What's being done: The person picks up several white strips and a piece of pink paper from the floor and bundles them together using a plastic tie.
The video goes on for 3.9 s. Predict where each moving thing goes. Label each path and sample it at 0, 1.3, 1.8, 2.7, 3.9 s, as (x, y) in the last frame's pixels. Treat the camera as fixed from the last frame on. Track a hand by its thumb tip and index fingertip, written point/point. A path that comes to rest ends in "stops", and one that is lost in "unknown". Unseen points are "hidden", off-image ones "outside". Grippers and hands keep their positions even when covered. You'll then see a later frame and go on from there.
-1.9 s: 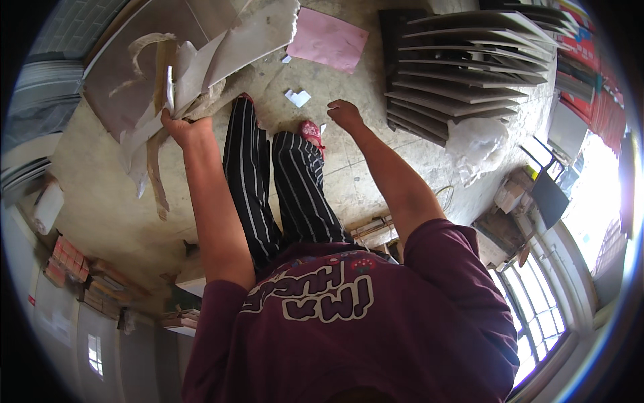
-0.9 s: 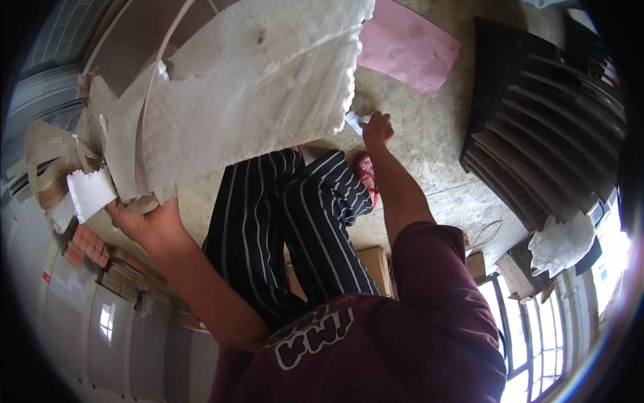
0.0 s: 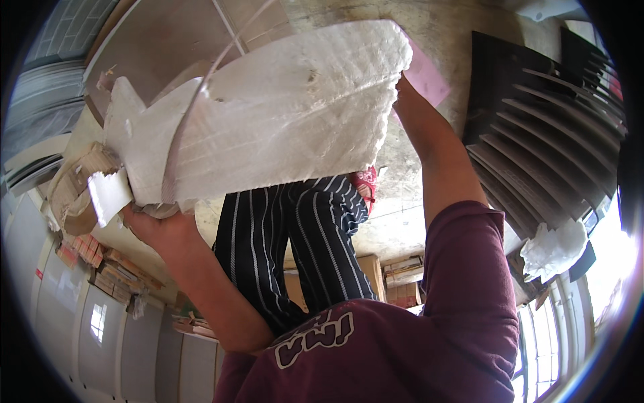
pink paper sheet: (423, 76) outside hidden hidden hidden

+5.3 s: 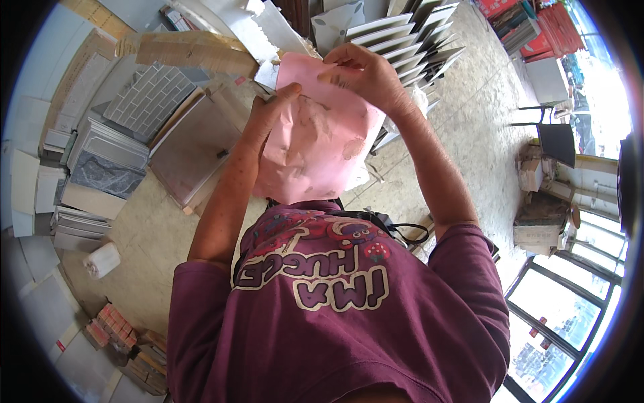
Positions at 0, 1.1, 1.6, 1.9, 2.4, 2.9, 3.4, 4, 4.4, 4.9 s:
bundle of white foam and cardboard strips: (257, 48) (245, 39) (251, 30) (258, 26) (249, 26) (256, 26) (267, 30) (338, 103) (288, 59) (293, 72)
pink paper sheet: (320, 133) (307, 108) (300, 103) (294, 105) (285, 110) (285, 107) (284, 108) (323, 59) (301, 62) (294, 65)
left hand: (298, 85)/(289, 79) (261, 93)/(294, 89) (260, 105)/(287, 96) (260, 104)/(287, 93) (259, 107)/(283, 96) (259, 109)/(282, 96) (250, 104)/(272, 90) (233, 81)/(238, 84) (291, 66)/(286, 64) (292, 59)/(292, 54)
right hand: (328, 73)/(335, 61) (360, 36)/(353, 33) (336, 33)/(351, 19) (333, 39)/(344, 27) (315, 70)/(321, 54) (303, 93)/(319, 69) (303, 96)/(312, 78) (339, 55)/(363, 49) (299, 68)/(323, 49) (293, 67)/(302, 44)

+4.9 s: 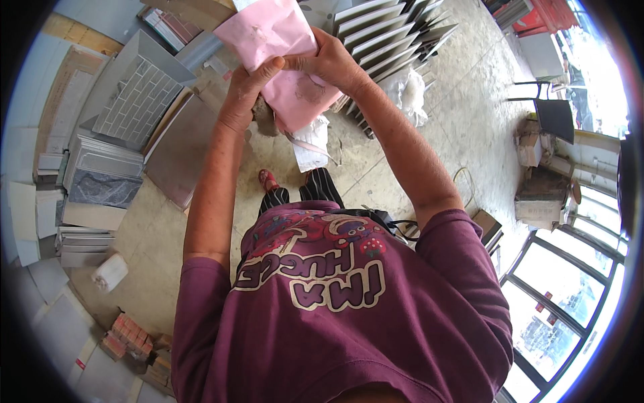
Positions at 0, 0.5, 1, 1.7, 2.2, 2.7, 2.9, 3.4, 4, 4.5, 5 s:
bundle of white foam and cardboard strips: (282, 71) (277, 65) (244, 64) (279, 82) (282, 86) (272, 89) (270, 96) (308, 116) (324, 129) (330, 128) (264, 84)
pink paper sheet: (282, 62) (270, 57) (238, 42) (279, 77) (285, 81) (275, 75) (274, 82) (323, 114) (329, 128) (335, 127) (266, 80)
plastic tie strap: (317, 149) (313, 143) (280, 105) (273, 88) (272, 86) (290, 59) (299, 68) (311, 104) (319, 120) (318, 125) (249, 68)
left hand: (279, 59)/(279, 50) (262, 50)/(261, 44) (229, 30)/(218, 26) (276, 73)/(272, 67) (276, 69)/(277, 67) (277, 78)/(268, 72) (275, 91)/(263, 85) (291, 117)/(297, 105) (298, 128)/(316, 93) (301, 130)/(316, 108) (264, 84)/(256, 76)
right hand: (281, 65)/(288, 38) (273, 62)/(286, 31) (294, 112)/(299, 100) (293, 63)/(292, 56) (292, 61)/(290, 54) (320, 50)/(329, 43) (333, 51)/(340, 42) (313, 78)/(314, 76) (326, 101)/(320, 97) (311, 101)/(300, 94) (297, 93)/(299, 86)

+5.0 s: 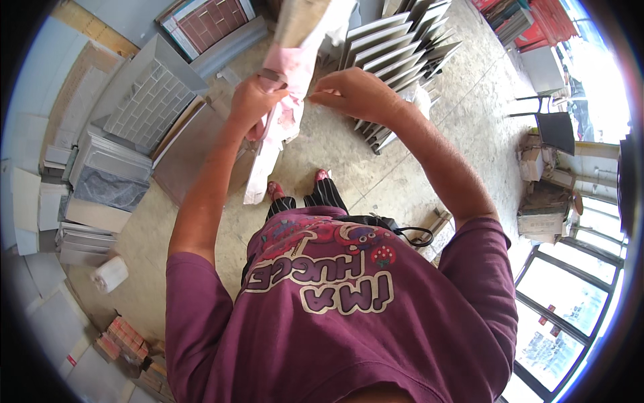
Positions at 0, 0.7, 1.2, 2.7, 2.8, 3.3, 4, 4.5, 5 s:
bundle of white foam and cardboard strips: (285, 93) (285, 95) (273, 92) (273, 87) (273, 87) (279, 86) (287, 85) (291, 86) (294, 87)
pink paper sheet: (287, 89) (286, 85) (271, 80) (271, 76) (272, 76) (278, 77) (284, 73) (289, 76) (293, 77)
plastic tie strap: (272, 77) (266, 81) (313, 76) (346, 46) (347, 46) (354, 44) (332, 51) (334, 48) (330, 52)
left hand: (285, 92)/(278, 84) (281, 83)/(274, 76) (271, 76)/(263, 72) (269, 74)/(261, 71) (271, 74)/(263, 71) (273, 75)/(267, 72) (280, 70)/(272, 67) (285, 73)/(278, 70) (292, 76)/(286, 69)
right hand: (318, 101)/(320, 95) (317, 95)/(310, 95) (344, 92)/(337, 89) (486, 34)/(487, 30) (499, 33)/(502, 34) (521, 27)/(510, 8) (399, 57)/(391, 46) (407, 51)/(400, 44) (398, 54)/(391, 49)

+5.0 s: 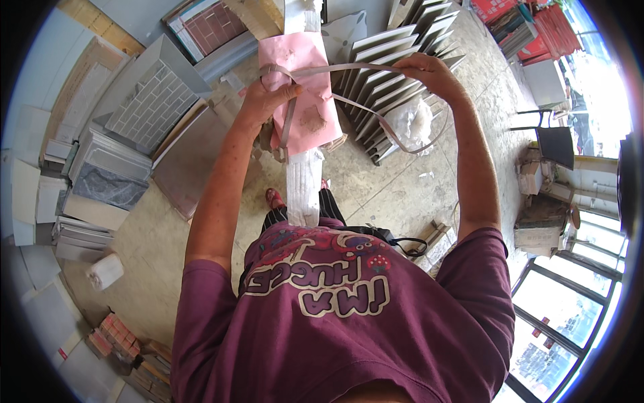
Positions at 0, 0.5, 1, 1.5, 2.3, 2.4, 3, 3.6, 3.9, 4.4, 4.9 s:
bundle of white foam and cardboard strips: (300, 101) (305, 102) (310, 101) (307, 102) (309, 103) (311, 103) (312, 113) (284, 101) (273, 99) (279, 101) (274, 106)
pink paper sheet: (300, 91) (305, 92) (310, 92) (306, 91) (309, 92) (311, 92) (295, 84) (280, 91) (269, 89) (274, 89) (272, 93)
plastic tie strap: (337, 66) (337, 76) (337, 76) (328, 66) (314, 72) (313, 72) (280, 86) (305, 75) (354, 74) (345, 65) (329, 88)
left hand: (298, 90)/(292, 81) (305, 89)/(297, 81) (313, 91)/(303, 82) (309, 84)/(301, 78) (311, 85)/(306, 74) (313, 86)/(307, 75) (299, 81)/(296, 71) (282, 89)/(272, 88) (270, 86)/(259, 86) (275, 84)/(266, 78) (263, 87)/(261, 82)
right hand: (405, 71)/(398, 66) (391, 75)/(386, 70) (383, 69)/(379, 67) (371, 71)/(361, 60) (341, 68)/(341, 61) (334, 69)/(334, 63) (293, 89)/(282, 73) (390, 30)/(376, 33) (603, 136)/(596, 106) (538, 89)/(535, 85) (449, 111)/(447, 110)

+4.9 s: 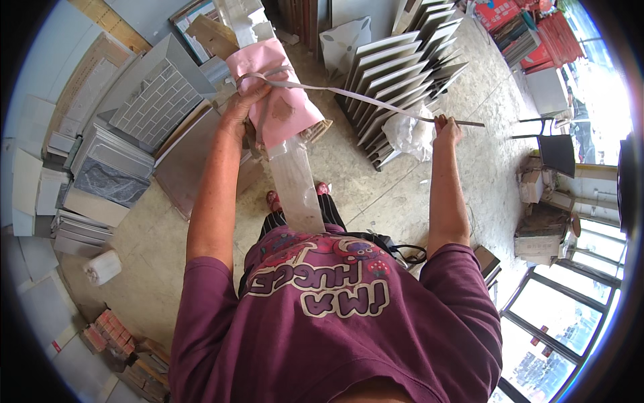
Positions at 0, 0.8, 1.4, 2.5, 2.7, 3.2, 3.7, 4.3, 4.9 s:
bundle of white foam and cardboard strips: (277, 106) (279, 108) (281, 103) (282, 110) (282, 110) (293, 104) (296, 102) (293, 100) (301, 93)
pink paper sheet: (276, 93) (277, 94) (281, 81) (282, 100) (282, 100) (296, 95) (298, 94) (292, 88) (299, 84)
plastic tie strap: (332, 91) (281, 94) (282, 91) (298, 85) (300, 85) (301, 80) (303, 79) (292, 74) (294, 74)
left hand: (266, 86)/(265, 82) (276, 88)/(270, 88) (286, 91)/(265, 86) (279, 97)/(278, 88) (276, 96)/(277, 87) (284, 89)/(293, 79) (284, 84)/(293, 76) (286, 83)/(286, 75) (288, 107)/(287, 106)
right hand: (451, 117)/(449, 116) (325, 103)/(322, 94) (291, 105)/(298, 107) (331, 77)/(329, 77) (331, 82)/(329, 84) (314, 89)/(301, 94) (302, 102)/(291, 99) (295, 79)/(301, 82) (304, 79)/(319, 71)

